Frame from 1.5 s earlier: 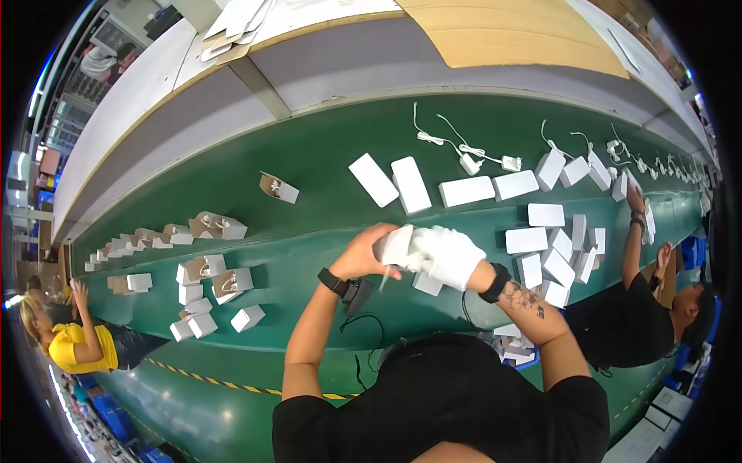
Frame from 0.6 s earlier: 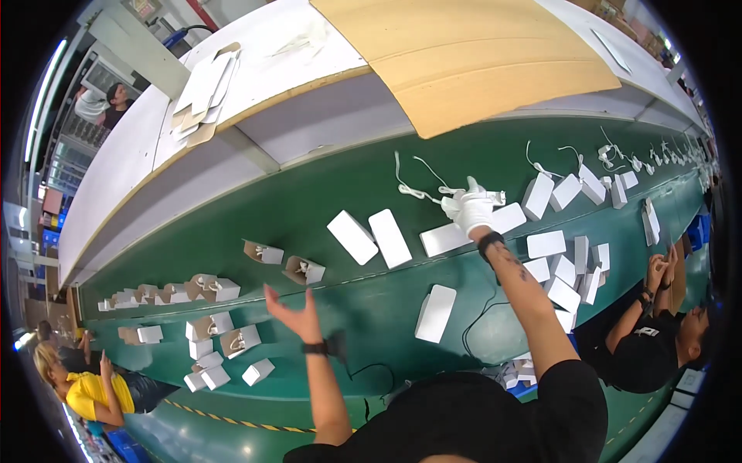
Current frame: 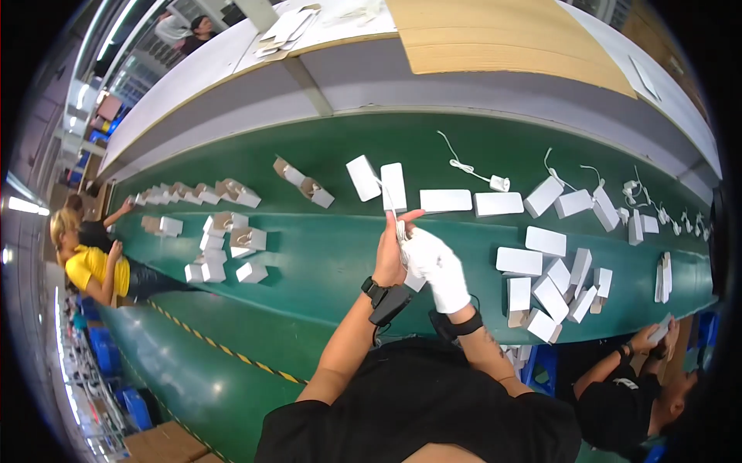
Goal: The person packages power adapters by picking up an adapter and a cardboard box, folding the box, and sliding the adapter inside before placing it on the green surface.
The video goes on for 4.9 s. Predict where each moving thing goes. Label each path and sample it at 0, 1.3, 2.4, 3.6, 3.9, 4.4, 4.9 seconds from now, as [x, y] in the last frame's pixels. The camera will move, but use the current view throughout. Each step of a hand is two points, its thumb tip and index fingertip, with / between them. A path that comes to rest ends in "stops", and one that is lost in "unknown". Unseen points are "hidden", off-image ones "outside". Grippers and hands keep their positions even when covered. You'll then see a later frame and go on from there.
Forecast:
white cardboard box: [364, 177] [317, 189] [287, 149] stops
white cardboard box: [393, 186] [393, 186] [393, 186] [357, 202] [352, 205] [369, 220] [305, 184]
white cardboard box: [415, 280] [415, 280] [415, 280] [415, 280] [415, 280] [415, 280] [459, 259]
white power adapter with cable: [408, 243] [320, 184] [287, 147] [287, 147] [287, 147] [287, 147] hidden
white power adapter with cable: [500, 183] [500, 183] [430, 179] [417, 216] [396, 227] [387, 229] [307, 189]
left hand: [396, 216]/[427, 217] [321, 232]/[336, 190] [381, 233]/[406, 246] [361, 222]/[358, 194] [358, 243]/[374, 205] [383, 270]/[392, 228] [320, 198]/[299, 180]
right hand: [424, 250]/[422, 231] [337, 212]/[337, 196] [433, 192]/[447, 176] [438, 233]/[421, 223] [418, 235]/[406, 224] [390, 251]/[393, 245] [426, 280]/[430, 268]

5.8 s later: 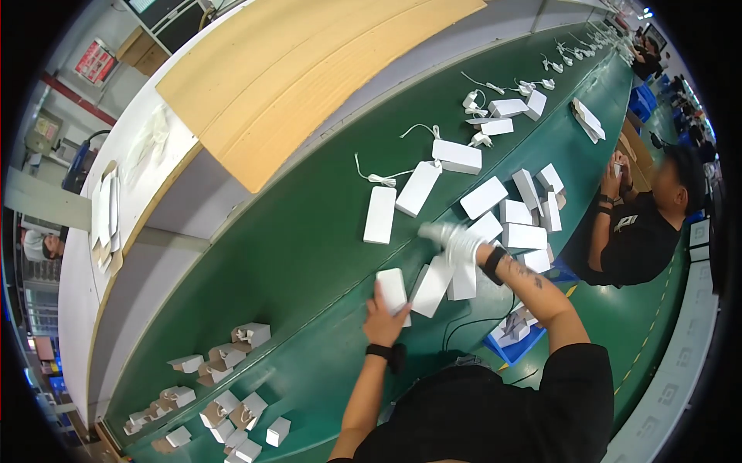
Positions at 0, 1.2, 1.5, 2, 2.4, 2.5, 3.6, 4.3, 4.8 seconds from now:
white cardboard box: [393, 294] [431, 293] stops
white cardboard box: [379, 214] [379, 214] [379, 214] [379, 214] [378, 259] [385, 269] [289, 298] [272, 299] [272, 299]
white power adapter with cable: [386, 182] [464, 128] [433, 282] [431, 277] [458, 271] [445, 273] [289, 296] [269, 296] [269, 296]
white power adapter with cable: [480, 140] [480, 140] [480, 140] [480, 140] [480, 140] [480, 140] [451, 160] [464, 149] [442, 323]
left hand: [407, 309]/[371, 285] [212, 426]/[192, 414] [360, 308]/[395, 283] [393, 256]/[385, 240] [379, 278]/[366, 240] [387, 293]/[377, 246] [312, 298]/[283, 285] [320, 330]/[329, 312] [363, 265]/[382, 255]
right hand: [437, 249]/[422, 229] [469, 111]/[458, 109] [455, 259]/[427, 240] [425, 286]/[419, 276] [483, 271]/[448, 254] [471, 272]/[436, 256] [443, 163]/[455, 151] [427, 163]/[431, 157] [428, 315]/[417, 281]

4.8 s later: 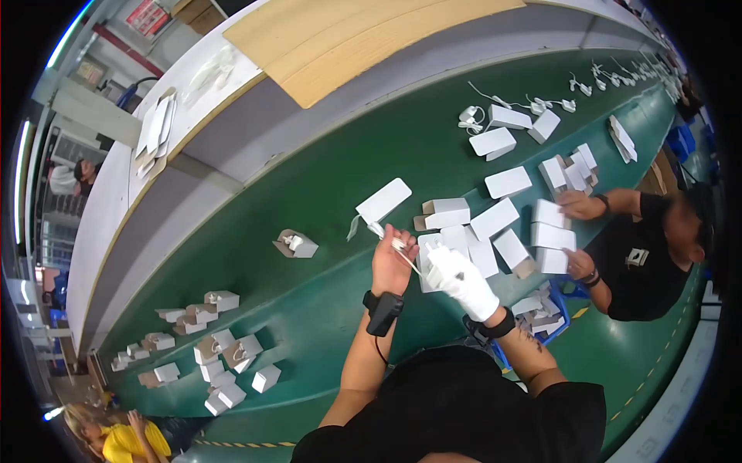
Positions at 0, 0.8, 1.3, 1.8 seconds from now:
white cardboard box: [384, 200] [384, 200] [384, 200] [334, 197]
white power adapter with cable: [436, 272] [439, 234] [412, 272] [426, 250]
left hand: [384, 229]/[402, 224] [372, 233]/[374, 233] [380, 236]/[390, 223] [339, 212]/[314, 193]
right hand: [432, 282]/[429, 250] [439, 254]/[436, 237] [416, 276]/[410, 272] [449, 262]/[428, 246]

